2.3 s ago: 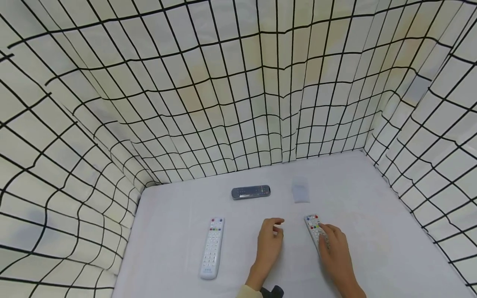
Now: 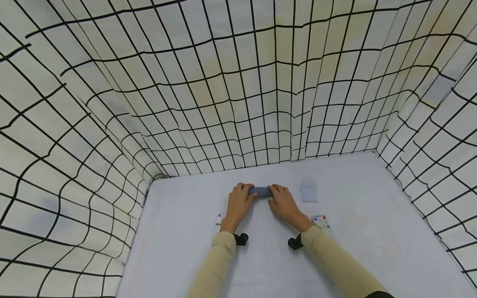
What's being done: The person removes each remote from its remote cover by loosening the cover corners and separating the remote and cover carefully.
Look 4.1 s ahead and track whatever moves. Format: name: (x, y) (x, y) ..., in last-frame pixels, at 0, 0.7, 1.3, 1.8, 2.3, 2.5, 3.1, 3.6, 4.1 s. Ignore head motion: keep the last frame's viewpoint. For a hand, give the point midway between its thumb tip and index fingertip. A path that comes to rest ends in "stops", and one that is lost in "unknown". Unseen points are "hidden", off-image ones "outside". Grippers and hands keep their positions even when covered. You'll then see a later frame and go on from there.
black remote: (260, 192) (261, 201) (263, 211) (266, 221) (274, 228) (277, 230) (279, 232) stops
translucent remote cover: (260, 192) (261, 201) (263, 211) (267, 221) (275, 227) (277, 229) (279, 230) (280, 232) (282, 233)
left hand: (246, 189) (247, 195) (248, 200) (255, 212) (262, 221) (264, 222) (268, 227) (270, 230) (274, 234)
right hand: (259, 193) (261, 202) (260, 214) (259, 227) (262, 228) (265, 225) (272, 225) (275, 223) (278, 222)

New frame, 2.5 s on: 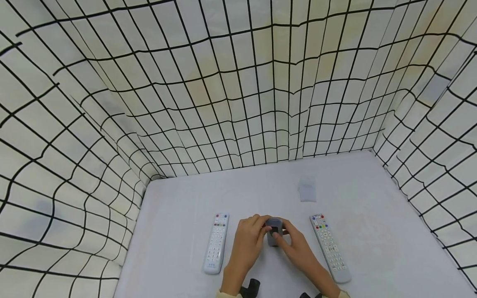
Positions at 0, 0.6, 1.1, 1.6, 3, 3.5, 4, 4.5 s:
black remote: (275, 230) (277, 232) (279, 232) (281, 233) (281, 234) (280, 237) (277, 242) (277, 248)
translucent remote cover: (275, 228) (277, 230) (279, 231) (281, 233) (281, 233) (280, 235) (276, 243) (273, 253)
left hand: (263, 222) (266, 227) (268, 229) (273, 234) (269, 226) (267, 227) (266, 231) (270, 234)
right hand: (264, 225) (270, 225) (273, 223) (277, 222) (274, 226) (273, 229) (274, 233) (276, 232)

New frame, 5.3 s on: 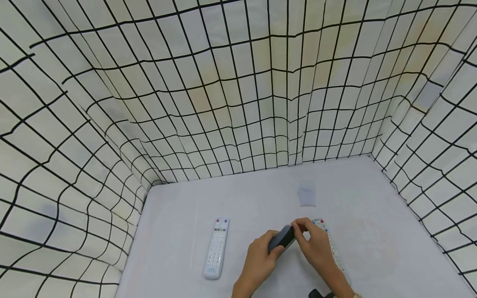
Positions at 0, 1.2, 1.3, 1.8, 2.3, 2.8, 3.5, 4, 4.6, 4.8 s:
black remote: (279, 243) (281, 250) (280, 249) (283, 253) (279, 257) (283, 261) (283, 259) (280, 259) (278, 260) (276, 257)
translucent remote cover: (277, 242) (278, 250) (277, 249) (280, 253) (281, 260) (284, 263) (284, 262) (282, 262) (279, 262) (278, 259)
right hand: (283, 224) (282, 234) (281, 234) (285, 239) (284, 234) (286, 241) (286, 236) (281, 241) (278, 237) (277, 237)

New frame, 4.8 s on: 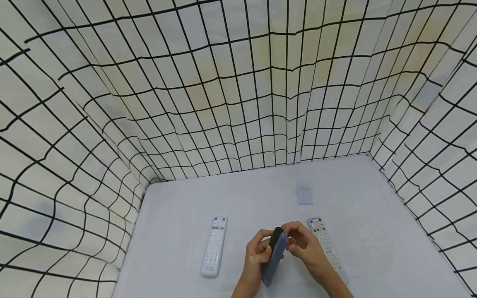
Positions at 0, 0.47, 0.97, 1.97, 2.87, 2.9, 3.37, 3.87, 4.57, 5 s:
black remote: (274, 255) (276, 254) (274, 256) (277, 245) (277, 240) (277, 240) (278, 243) (278, 246) (278, 248) (278, 250)

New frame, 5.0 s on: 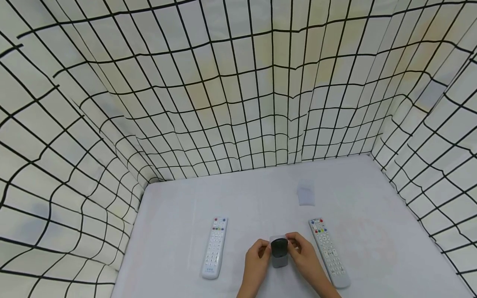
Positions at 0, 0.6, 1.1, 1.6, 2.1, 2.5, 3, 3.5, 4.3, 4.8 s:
black remote: (279, 252) (279, 251) (279, 253) (280, 255) (283, 260) (282, 263) (280, 258) (277, 254) (287, 244) (297, 240)
translucent remote cover: (279, 260) (279, 260) (279, 261) (280, 262) (281, 257) (281, 259) (280, 261) (278, 264) (284, 262) (290, 258)
left hand: (263, 245) (263, 246) (262, 250) (263, 254) (263, 257) (262, 257) (262, 255) (261, 254) (267, 256) (275, 265)
right hand: (276, 240) (275, 242) (275, 243) (276, 247) (278, 251) (277, 251) (276, 247) (272, 251) (279, 240) (289, 232)

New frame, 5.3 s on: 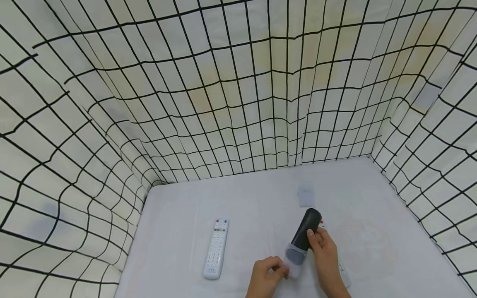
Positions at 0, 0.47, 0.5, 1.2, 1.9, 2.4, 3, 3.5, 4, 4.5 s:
black remote: (304, 235) (318, 231) (317, 231) (317, 233) (318, 232) (320, 230) (320, 234) (316, 234) (313, 239) (312, 242)
translucent remote cover: (294, 260) (283, 263) (282, 263) (260, 247) (257, 246) (255, 244) (254, 242) (263, 222) (272, 204) (278, 201)
left hand: (279, 269) (273, 270) (273, 269) (254, 252) (248, 251) (243, 249) (241, 244) (249, 224) (259, 206) (264, 201)
right hand: (299, 225) (313, 220) (311, 221) (309, 224) (307, 225) (307, 227) (306, 231) (302, 233) (299, 241) (300, 245)

